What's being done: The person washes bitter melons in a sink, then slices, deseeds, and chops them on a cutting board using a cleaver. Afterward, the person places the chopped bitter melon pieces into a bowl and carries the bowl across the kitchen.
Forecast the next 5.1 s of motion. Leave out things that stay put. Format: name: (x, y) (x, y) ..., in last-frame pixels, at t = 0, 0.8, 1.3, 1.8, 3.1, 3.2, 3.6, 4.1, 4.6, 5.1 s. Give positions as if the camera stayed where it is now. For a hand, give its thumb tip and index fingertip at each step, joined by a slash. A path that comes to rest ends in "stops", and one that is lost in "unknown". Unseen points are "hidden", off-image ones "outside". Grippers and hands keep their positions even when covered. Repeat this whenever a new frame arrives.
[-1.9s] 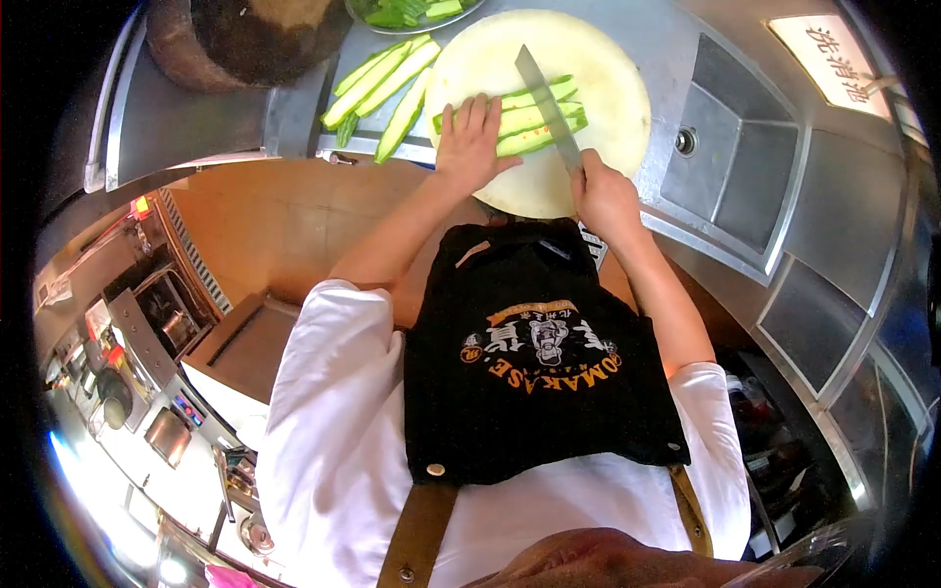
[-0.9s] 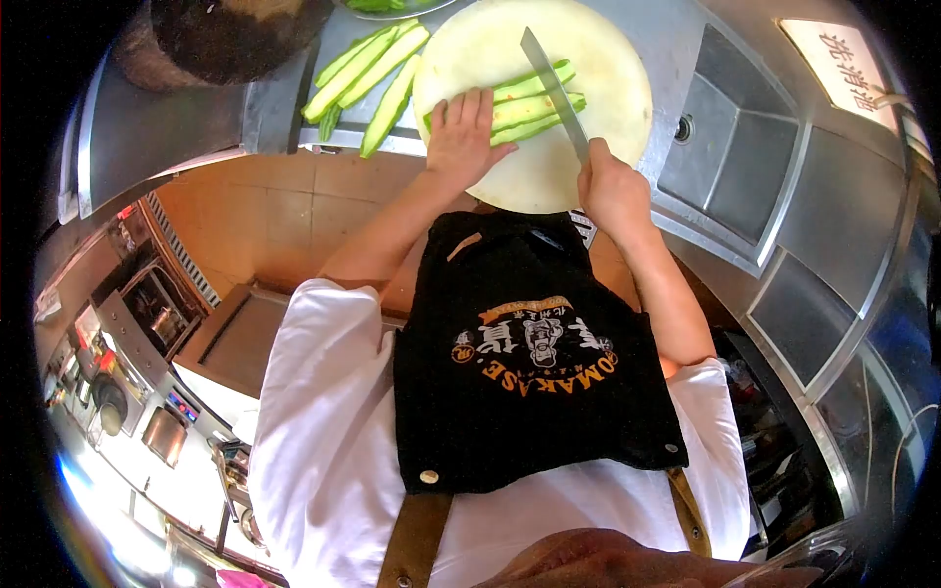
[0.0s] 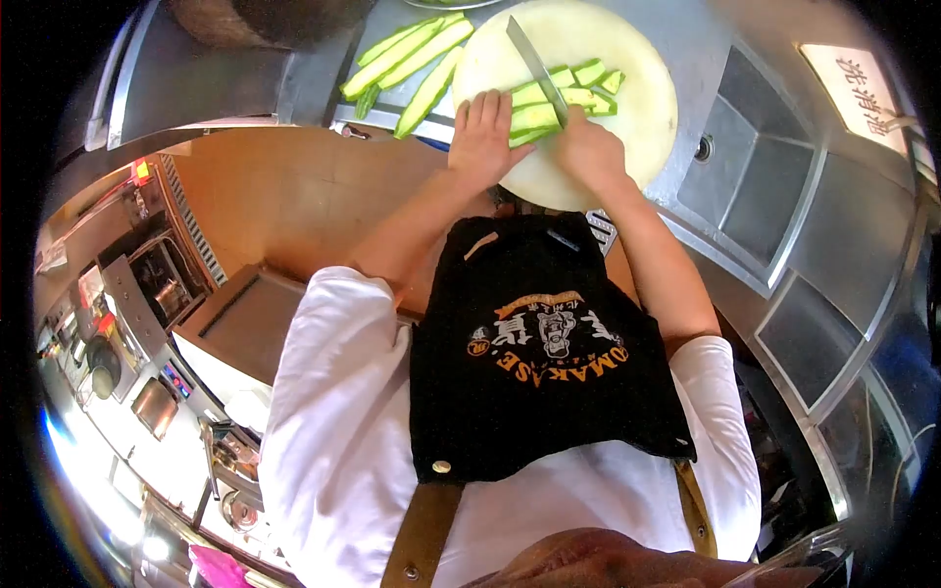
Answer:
steel cleaver: (538, 73) (574, 123) (559, 182) (579, 65) (568, 114) (561, 54) (616, 116) (622, 113) (610, 112) (577, 77)
bunch of bitter melon strips: (404, 54) (404, 54) (404, 54) (404, 54) (404, 54) (404, 54) (412, 48) (426, 69) (543, 112) (544, 122)
left hand: (532, 149)/(505, 92) (495, 119)/(489, 75) (579, 136)/(573, 99) outside (570, 62)/(559, 31) outside (407, 70)/(390, 37) (418, 100)/(399, 81) (579, 126)/(555, 82) (536, 161)/(513, 102)
right hand: (568, 137)/(578, 126) (593, 192)/(598, 186) (562, 207)/(558, 209) (602, 127)/(598, 123) (572, 148)/(568, 147) (579, 109)/(575, 110) (615, 156)/(612, 156) (628, 166)/(625, 160) (625, 171)/(629, 160) (613, 147)/(617, 137)

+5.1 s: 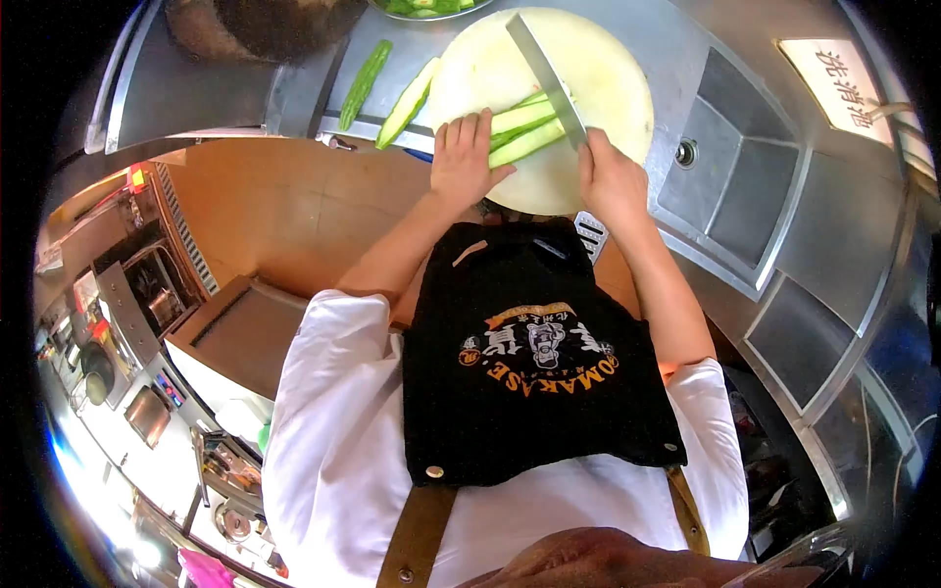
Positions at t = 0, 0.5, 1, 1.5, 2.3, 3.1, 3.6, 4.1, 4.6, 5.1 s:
steel cleaver: (547, 82) (511, 80) (471, 109) (617, 182) (580, 100) (572, 45) (578, 122) (626, 105) (534, 69) (488, 100)
bunch of bitter melon strips: (518, 129) (511, 130) (509, 128) (538, 115) hidden hidden hidden hidden hidden hidden
ridged green bitter melon strip: (365, 84) (365, 84) (365, 84) (365, 84) (365, 84) (365, 84) (401, 86) (529, 107) (506, 119) (497, 121)
left hand: (511, 168)/(487, 110) (503, 167)/(474, 114) (489, 178)/(440, 128) (515, 123)/(515, 84) (521, 16)/outside (383, 38)/(365, 27) (403, 118)/(389, 96) (510, 130)/(515, 106) (485, 141)/(484, 122) (478, 150)/(467, 132)
right hand: (584, 150)/(589, 141) (552, 146)/(555, 142) (510, 161)/(520, 149) (606, 216)/(603, 224) (593, 152)/(587, 155) (581, 95)/(578, 101) (588, 179)/(592, 178) (641, 169)/(647, 158) (566, 132)/(572, 120) (532, 155)/(538, 141)

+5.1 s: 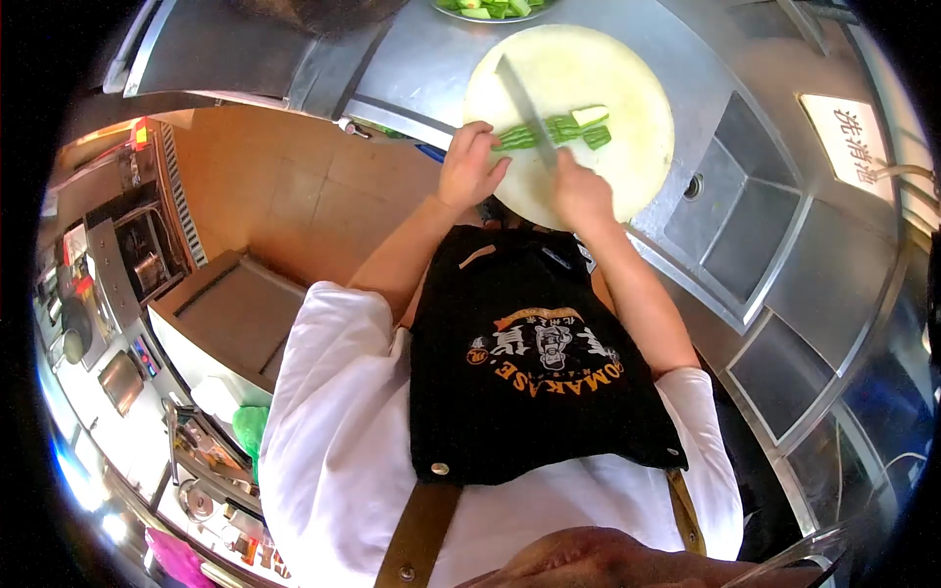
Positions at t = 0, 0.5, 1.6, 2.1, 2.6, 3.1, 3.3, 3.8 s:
steel cleaver: (526, 112) (619, 165) (749, 182) hidden hidden hidden hidden hidden
round metal bowl: (494, 6) (494, 6) outside (244, 275) (180, 342) (174, 355) (166, 359) (167, 379)
ridged green bitter melon strip: (538, 135) (594, 128) hidden hidden hidden hidden hidden hidden
left hand: (506, 159)/(500, 140) (576, 130)/(586, 102) (441, 34)/(443, 30) (280, 279)/(279, 272) (206, 348)/(206, 347) (184, 332)/(188, 328) (171, 330)/(175, 326) (171, 349)/(176, 348)
right hand: (560, 172)/(567, 160) (606, 205)/(604, 205) (716, 199)/(725, 190) (536, 154)/(535, 131) (270, 161)/(272, 157) (119, 189)/(122, 186) (125, 201)/(126, 199) (143, 261)/(143, 254)

